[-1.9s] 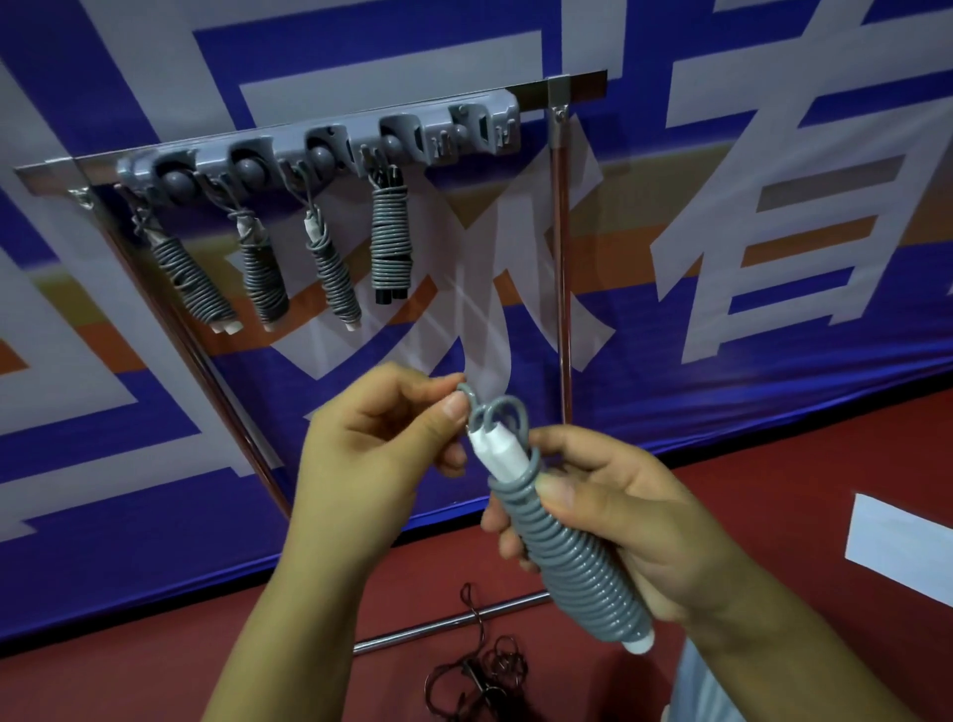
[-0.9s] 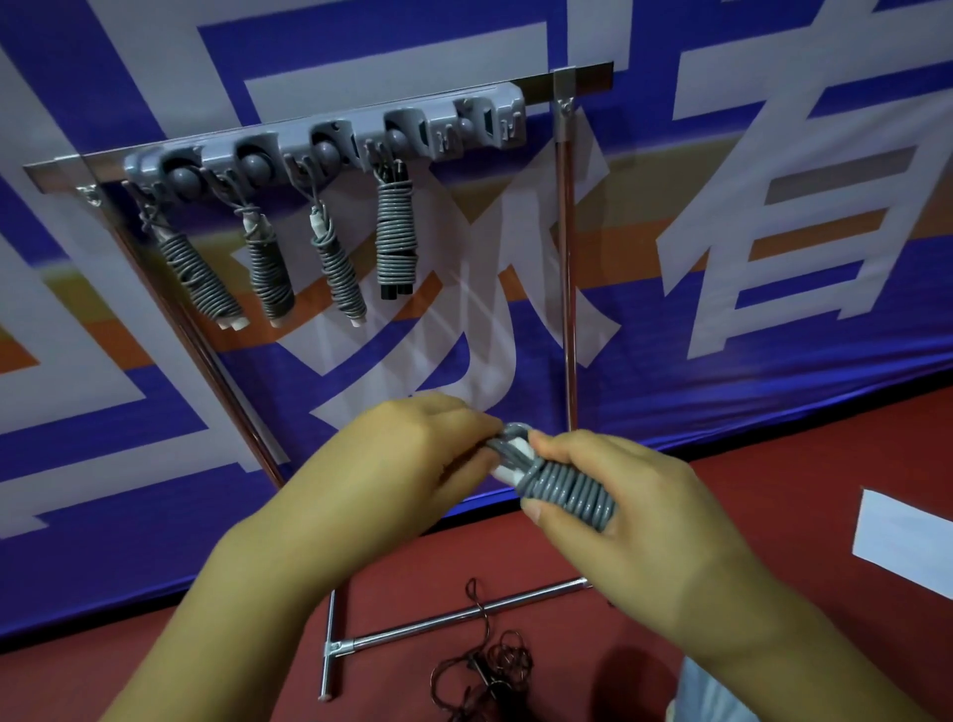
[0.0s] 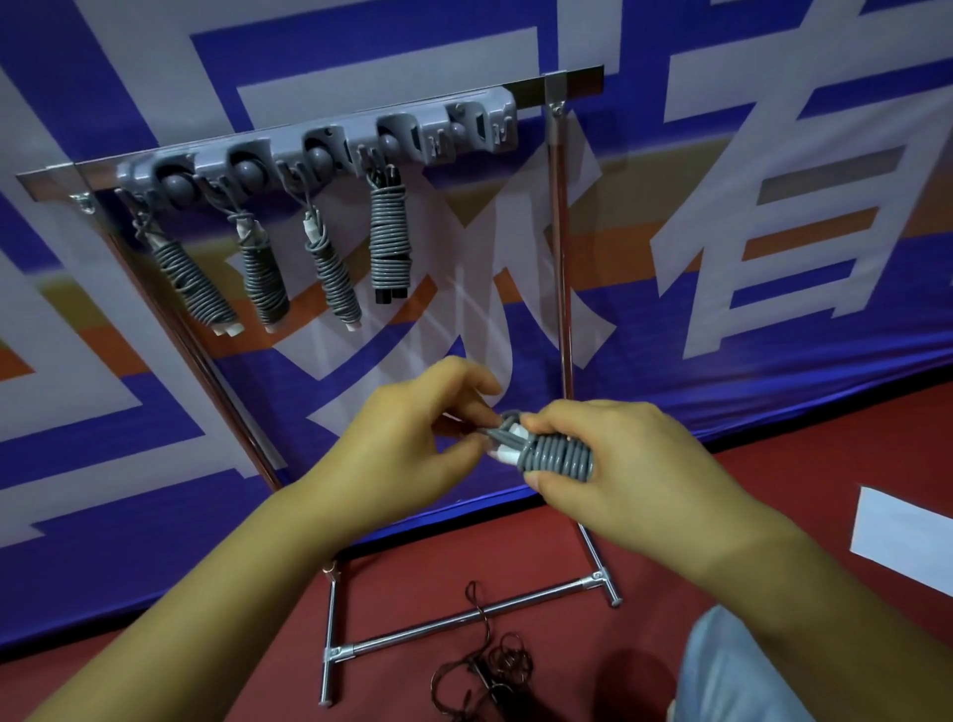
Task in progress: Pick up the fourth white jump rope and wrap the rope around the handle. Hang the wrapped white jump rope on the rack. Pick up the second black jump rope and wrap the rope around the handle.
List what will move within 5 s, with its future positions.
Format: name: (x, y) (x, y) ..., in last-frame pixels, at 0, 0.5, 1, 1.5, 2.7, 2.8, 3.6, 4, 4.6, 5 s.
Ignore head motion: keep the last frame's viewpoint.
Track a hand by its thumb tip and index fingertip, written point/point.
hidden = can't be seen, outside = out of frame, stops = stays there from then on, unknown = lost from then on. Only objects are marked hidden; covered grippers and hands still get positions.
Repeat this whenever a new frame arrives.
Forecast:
white-handled jump rope with gray cord: (555, 456) (550, 453) (570, 436) (584, 445) (466, 264) (472, 265) (458, 243) stops
left hand: (485, 438)/(497, 395) (481, 446)/(491, 419) (515, 432)/(498, 411) (507, 405)/(510, 406) (436, 119)/(441, 120) (432, 127)/(440, 128) (493, 523)/(473, 465) (467, 684)/(453, 641) outside (469, 667)/(468, 677)
right hand: (521, 467)/(508, 421) (516, 471)/(492, 402) (529, 457)/(507, 400) (542, 410)/(548, 335) (445, 142)/(439, 163) (451, 152)/(442, 164) (476, 466)/(490, 427) (531, 683)/(543, 646) (492, 705)/(503, 706) (492, 693)/(495, 702)

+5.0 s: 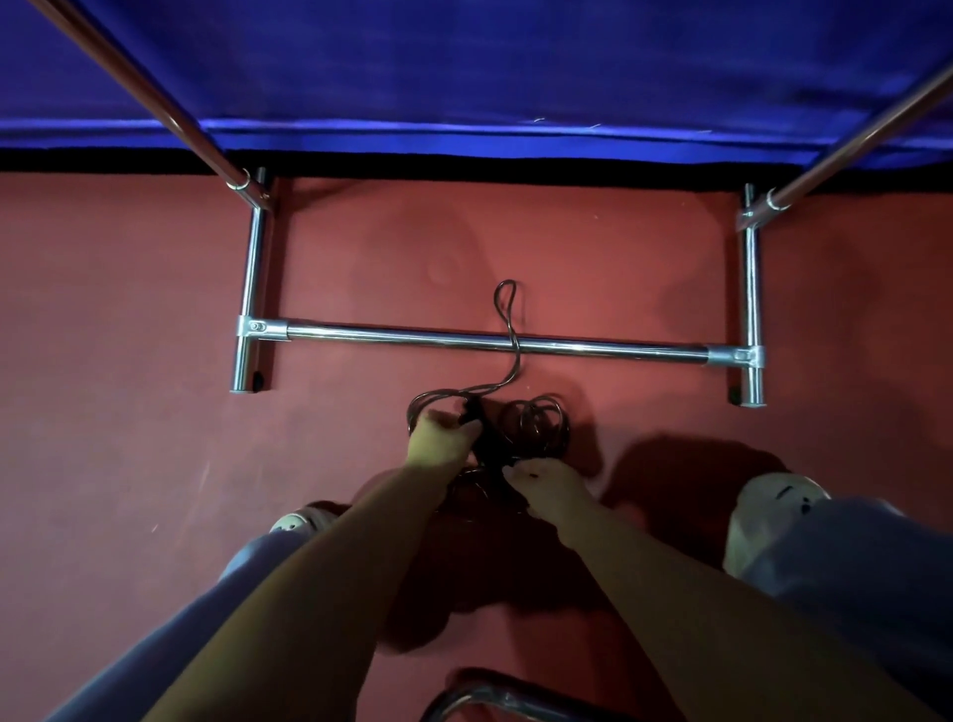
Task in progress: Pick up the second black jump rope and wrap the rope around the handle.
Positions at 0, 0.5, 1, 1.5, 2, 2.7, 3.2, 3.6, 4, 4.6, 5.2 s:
black jump rope: (491, 439) (505, 442) (547, 385) hidden hidden hidden hidden hidden hidden hidden hidden
left hand: (475, 423)/(469, 433) (530, 460)/(529, 458) (636, 363)/(627, 411) unknown
right hand: (503, 470)/(502, 473) (519, 494)/(509, 490) (627, 455)/(623, 460) unknown

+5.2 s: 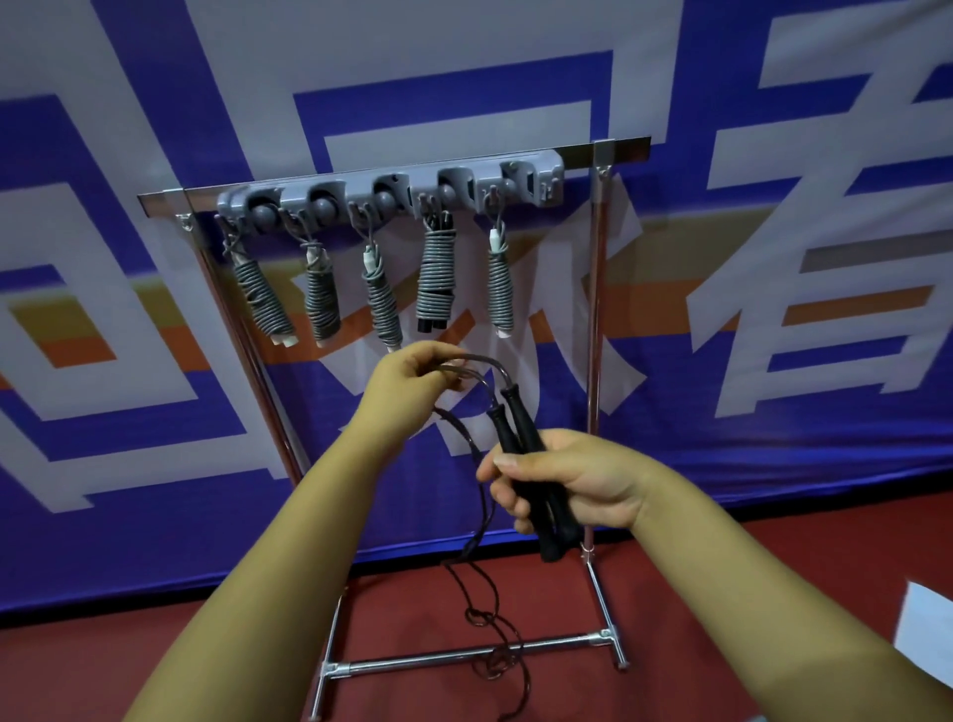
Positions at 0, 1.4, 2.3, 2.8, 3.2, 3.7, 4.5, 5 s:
black jump rope: (533, 476) (555, 392) (545, 431) (512, 399) (546, 375) (552, 361) (537, 414) (551, 408)
left hand: (445, 377)/(468, 358) (509, 424)/(529, 441) (495, 406)/(494, 444) (488, 344)/(500, 391) (474, 383)/(487, 403) (537, 458)/(554, 486) (473, 464)/(486, 460) (494, 441)/(493, 448)
right hand: (490, 468)/(479, 481) (539, 317)/(529, 340) (504, 456)/(500, 453) (494, 418)/(484, 412) (524, 338)/(508, 358) (517, 311)/(528, 331) (502, 363)/(505, 387) (522, 372)/(508, 380)

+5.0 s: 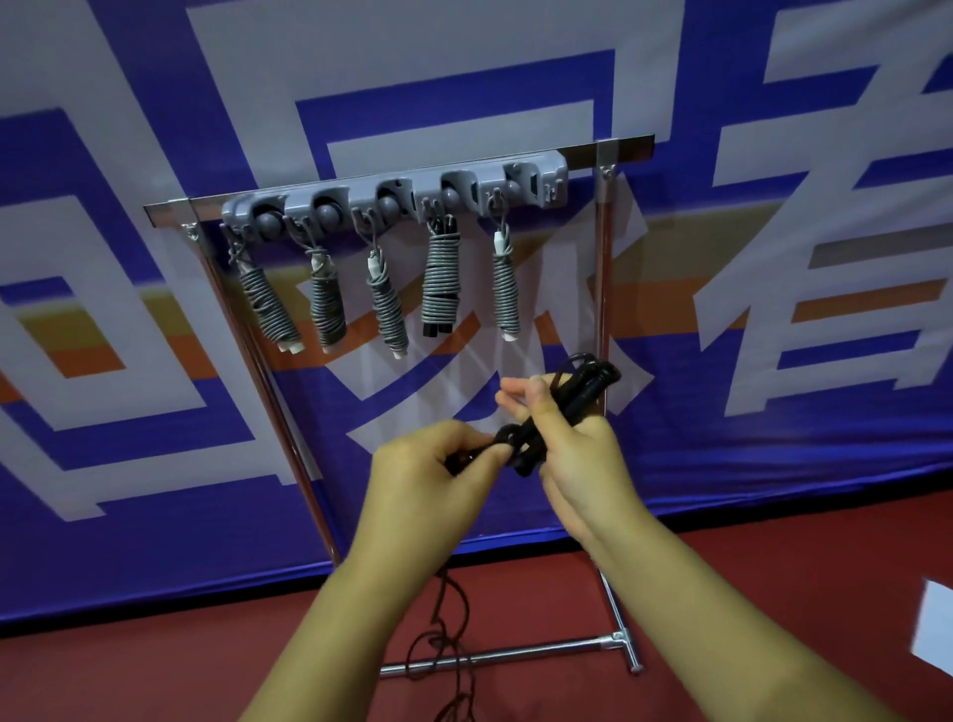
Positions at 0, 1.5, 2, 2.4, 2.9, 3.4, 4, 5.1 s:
black jump rope: (560, 412) (573, 386) (569, 386) (565, 385) (548, 419) (544, 436) (555, 420) (547, 448)
left hand: (502, 447)/(502, 454) (466, 436)/(523, 459) unknown
right hand: (530, 377)/(516, 385) (547, 356)/(534, 357) unknown

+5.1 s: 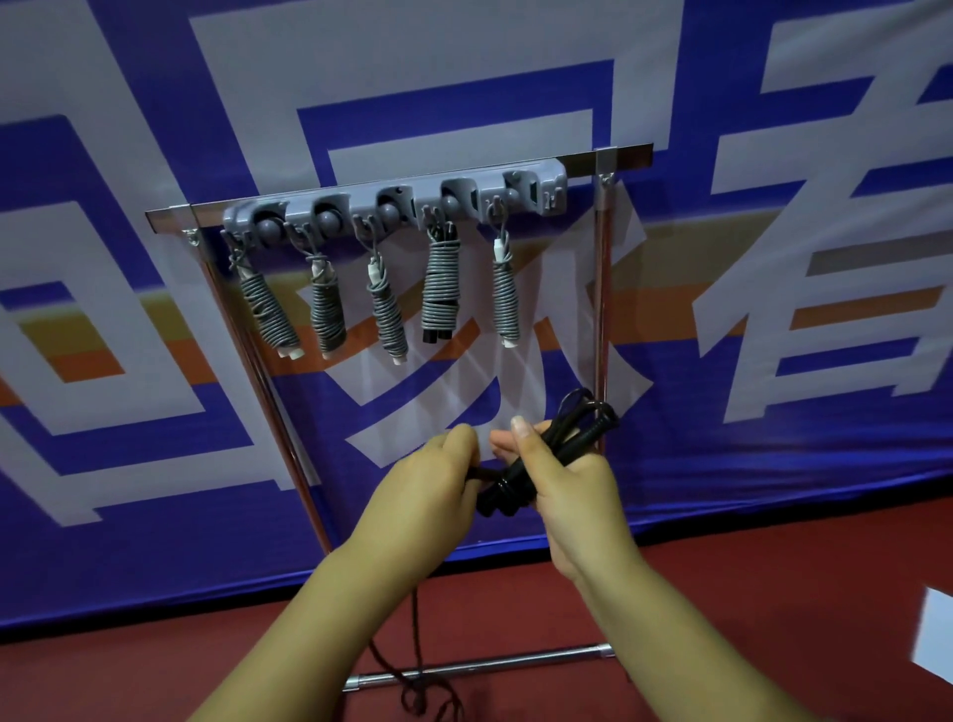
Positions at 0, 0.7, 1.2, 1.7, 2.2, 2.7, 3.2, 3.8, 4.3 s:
black jump rope: (546, 456) (569, 434) (572, 421) (577, 404) (576, 387) (567, 397) (550, 408) (543, 424) (546, 414)
left hand: (476, 463)/(467, 463) (505, 464)/(532, 486) unknown
right hand: (514, 425)/(499, 434) (546, 400)/(529, 409) unknown

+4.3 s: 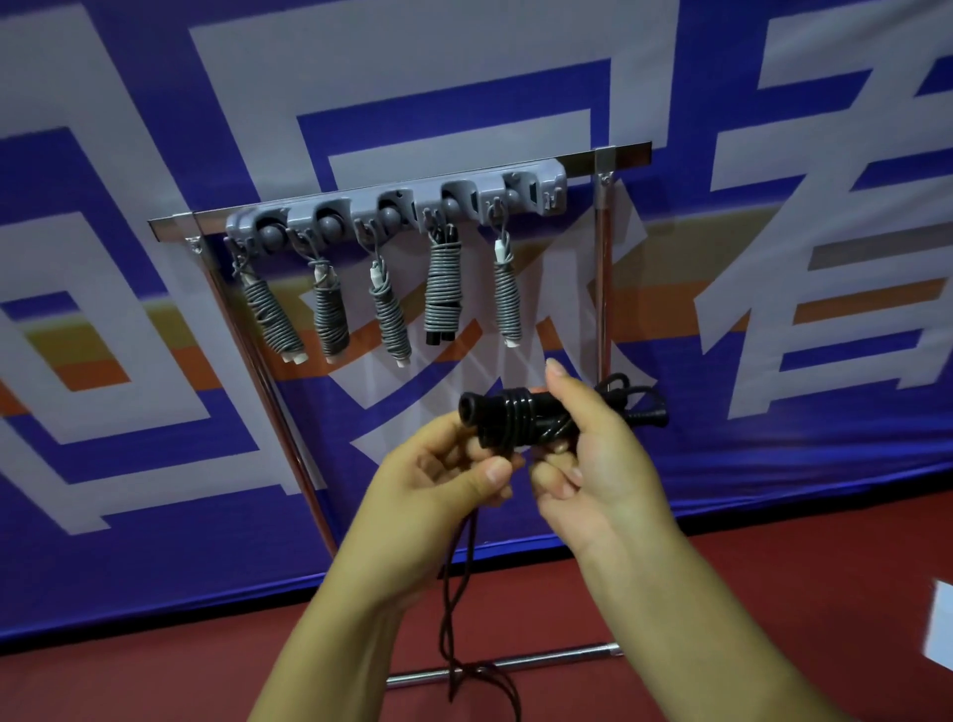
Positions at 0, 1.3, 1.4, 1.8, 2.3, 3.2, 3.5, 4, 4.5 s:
black jump rope: (551, 414) (523, 487) (526, 484) (511, 476) (584, 574) (553, 474) (554, 490) (547, 479) (520, 500)
left hand: (507, 473)/(515, 424) (523, 530)/(521, 493) (523, 521)/(531, 488) (502, 499)/(505, 515) (541, 577)/(539, 580) (516, 436)/(490, 410) (479, 416)/(506, 452) (499, 452)/(492, 438) (525, 485)/(512, 442)
right hand: (544, 371)/(538, 402) (474, 466)/(485, 488) (476, 459)/(488, 484) (522, 393)/(527, 427) (589, 610)/(575, 601) (536, 502)/(511, 498) (545, 508)/(515, 505) (539, 495)/(508, 501) (516, 508)/(482, 523)

